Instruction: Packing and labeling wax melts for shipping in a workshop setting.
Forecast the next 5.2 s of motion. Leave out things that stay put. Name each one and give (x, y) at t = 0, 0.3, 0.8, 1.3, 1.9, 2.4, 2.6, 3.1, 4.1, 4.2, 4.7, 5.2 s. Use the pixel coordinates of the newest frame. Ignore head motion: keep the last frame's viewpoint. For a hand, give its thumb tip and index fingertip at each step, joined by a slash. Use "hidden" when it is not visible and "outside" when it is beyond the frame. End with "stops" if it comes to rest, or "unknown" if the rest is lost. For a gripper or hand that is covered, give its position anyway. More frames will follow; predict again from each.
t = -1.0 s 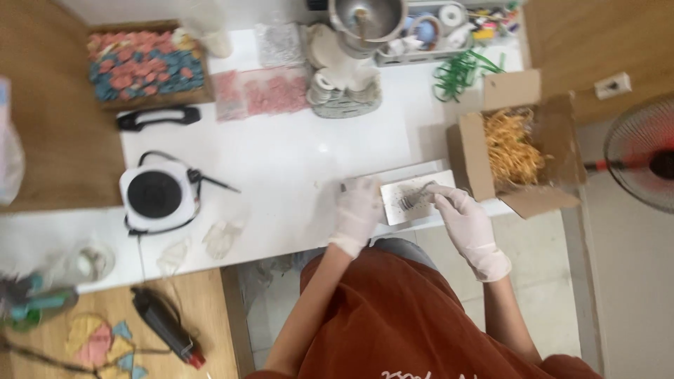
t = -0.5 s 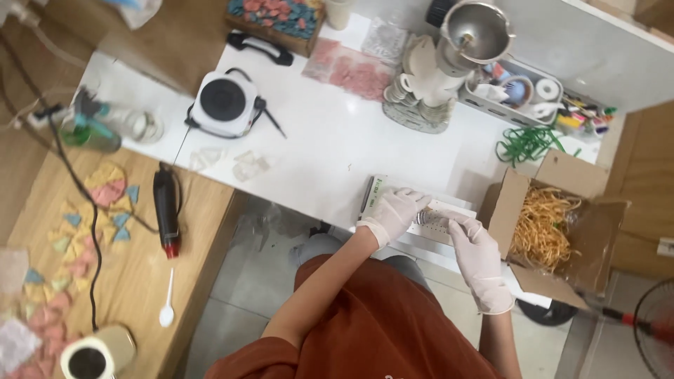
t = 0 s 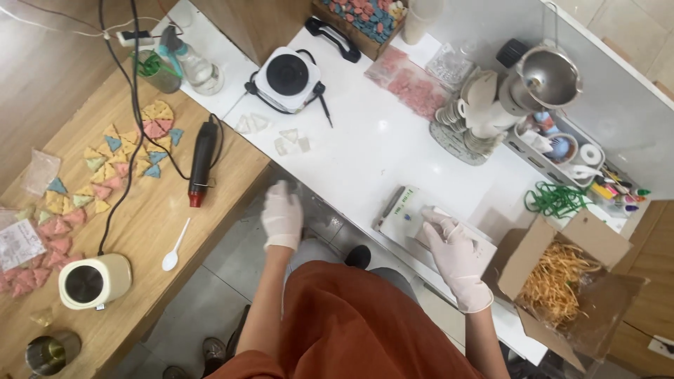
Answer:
black heat gun with red nozzle: (202, 160) (211, 149) (207, 141) (199, 135) (203, 142) stops
yellow triangular wax melt: hidden (437, 208) (449, 203) (459, 198) (374, 159) (222, 214) (190, 225) (171, 190) stops
clear plastic triangle mold: (252, 124) (252, 124) (252, 124) (252, 124) (252, 124) (252, 124) (252, 124) (252, 124) (221, 153) (223, 160) stops
bunch of clear plastic molds: (292, 142) (292, 142) (292, 142) (292, 142) (292, 142) (292, 142) (292, 142) (292, 142) (292, 142) (292, 142) (306, 138) (271, 148)
left hand: (293, 195)/(283, 186) (220, 167)/(189, 148) (207, 156)/(172, 128) (219, 142)/(194, 123) (344, 181)/(337, 163) (227, 214)/(227, 211) (192, 222)/(184, 221) (256, 130)/(244, 110) (257, 137)/(237, 120) (282, 125)/(262, 107) (302, 144)/(310, 129) (270, 156)/(264, 138)
right hand: (427, 227)/(427, 215) (375, 206)/(374, 198) (402, 181)/(408, 176) (452, 208)/(474, 193) (367, 171)/(374, 155) (269, 218)/(258, 196) (298, 209)/(291, 192) (386, 162)/(390, 149) (385, 164)/(388, 159) (382, 165)/(383, 161) (380, 183)/(382, 179) (263, 157)/(265, 133)

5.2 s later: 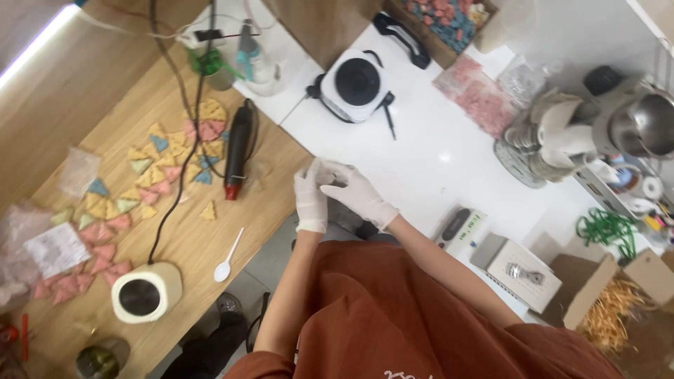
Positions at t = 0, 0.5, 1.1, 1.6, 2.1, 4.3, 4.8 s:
bunch of clear plastic molds: (326, 174) (293, 186) (279, 199) (279, 199) (279, 199) (279, 199) hidden
cardboard box of shredded paper: (611, 311) (611, 311) (611, 311) (611, 311) (611, 311) hidden outside
left hand: (322, 179)/(316, 159) (269, 206)/(257, 202) (250, 192)/(235, 190) (309, 206)/(302, 201) (480, 247)/(483, 236) (666, 356)/(658, 325) outside
right hand: (324, 188)/(325, 160) (295, 187)/(295, 186) (302, 188)/(301, 181) (371, 212)/(367, 207) (547, 304)/(542, 287) unknown

